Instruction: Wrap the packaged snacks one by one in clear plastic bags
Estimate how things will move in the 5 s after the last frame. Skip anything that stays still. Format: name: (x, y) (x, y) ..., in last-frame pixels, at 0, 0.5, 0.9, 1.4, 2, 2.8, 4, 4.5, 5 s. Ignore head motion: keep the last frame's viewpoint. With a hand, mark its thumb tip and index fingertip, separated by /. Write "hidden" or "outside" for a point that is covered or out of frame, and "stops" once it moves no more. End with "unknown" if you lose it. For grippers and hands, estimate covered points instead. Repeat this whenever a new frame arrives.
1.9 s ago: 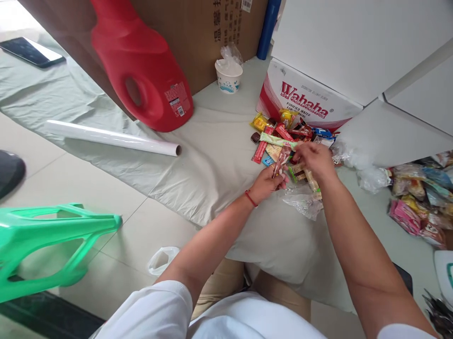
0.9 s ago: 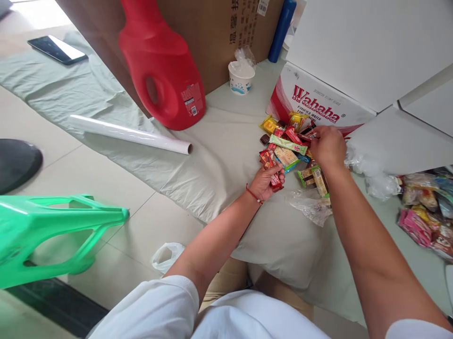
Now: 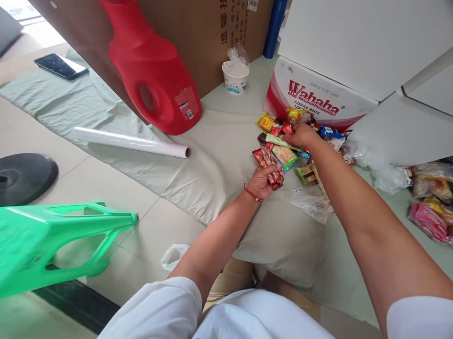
bunch of red stick snack packets: (268, 166) (270, 169) (265, 167) (260, 166) (254, 164) (261, 161) (287, 204) (332, 206) (377, 227)
left hand: (284, 165)/(277, 162) (281, 170)/(281, 158) (273, 161)/(273, 156) (268, 158)/(268, 157) (260, 153)/(259, 155) (260, 150)/(269, 153) unknown
right hand: (286, 137)/(293, 136) (311, 120)/(311, 126) (296, 138)/(302, 133) (285, 145)/(285, 142) (272, 140)/(281, 141) (273, 158)/(267, 150) (279, 207)/(279, 188) (335, 209)/(322, 187) (372, 225)/(363, 200)

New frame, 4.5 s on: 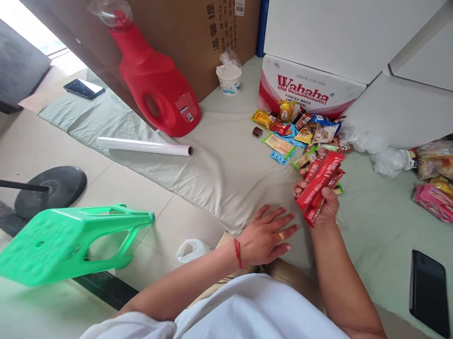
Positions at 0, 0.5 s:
bunch of red stick snack packets: (319, 186) (366, 204)
left hand: (290, 246)/(301, 233) (319, 210)/(331, 189)
right hand: (320, 187)/(310, 170) (361, 202)/(353, 180)

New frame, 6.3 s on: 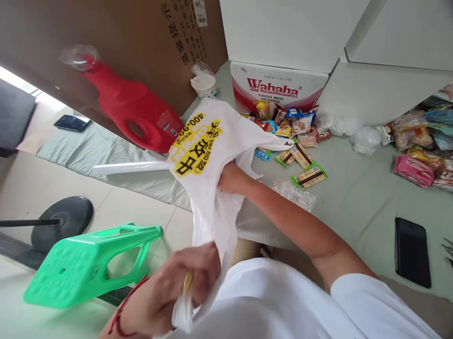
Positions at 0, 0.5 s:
left hand: (193, 300)/(185, 313) (206, 220)/(204, 214)
right hand: (214, 189)/(214, 191) (285, 144)/(289, 140)

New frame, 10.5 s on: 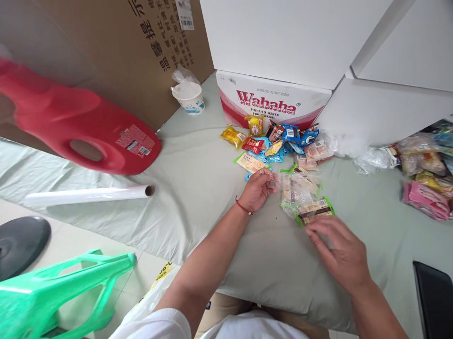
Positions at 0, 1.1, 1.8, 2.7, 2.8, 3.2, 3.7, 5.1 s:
clear plastic wrapping sheet: (296, 193) (278, 250) (277, 233) (291, 263) (287, 261) (276, 258) stops
green-edged snack pack with brown stripe: (315, 212) (315, 212) (315, 212) (315, 212) (315, 212) (315, 212) (315, 212) (275, 230)
left hand: (276, 176)/(270, 177) (271, 237)/(257, 219) (269, 246)/(242, 215) (253, 235)/(252, 240) (244, 223)/(242, 230) (239, 234)/(244, 232) (256, 238)/(260, 215) (253, 218)/(258, 200)
right hand: (312, 230)/(307, 225) (300, 243)/(297, 242) (315, 220)/(315, 221) (334, 292)/(336, 292) (330, 308)/(330, 309) (348, 257)/(346, 253) (330, 230)/(320, 207) (281, 244)/(279, 227)

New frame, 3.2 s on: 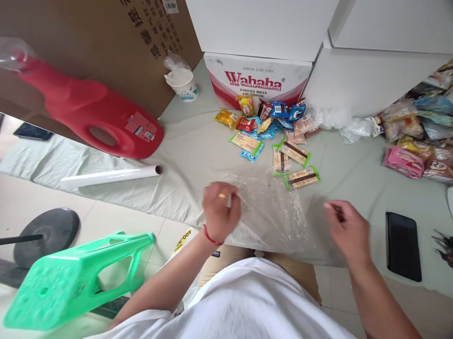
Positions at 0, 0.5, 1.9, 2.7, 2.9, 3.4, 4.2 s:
clear plastic wrapping sheet: (269, 212) (269, 212) (269, 212) (269, 212) (269, 212) (268, 214) (276, 218)
green-edged snack pack with brown stripe: (302, 178) (302, 178) (266, 193) (266, 205) (268, 206) stops
left hand: (234, 192)/(238, 191) (251, 201)/(254, 184) (248, 186)/(252, 172) (244, 186)/(248, 172) (238, 175)/(239, 160) (239, 175)/(245, 176) (248, 222)/(262, 216)
right hand: (324, 205)/(326, 206) (314, 191)/(306, 173) (272, 203)/(270, 191) (268, 214)/(262, 194) (285, 178)/(285, 160) (295, 178)/(292, 179) (287, 253)/(278, 246)

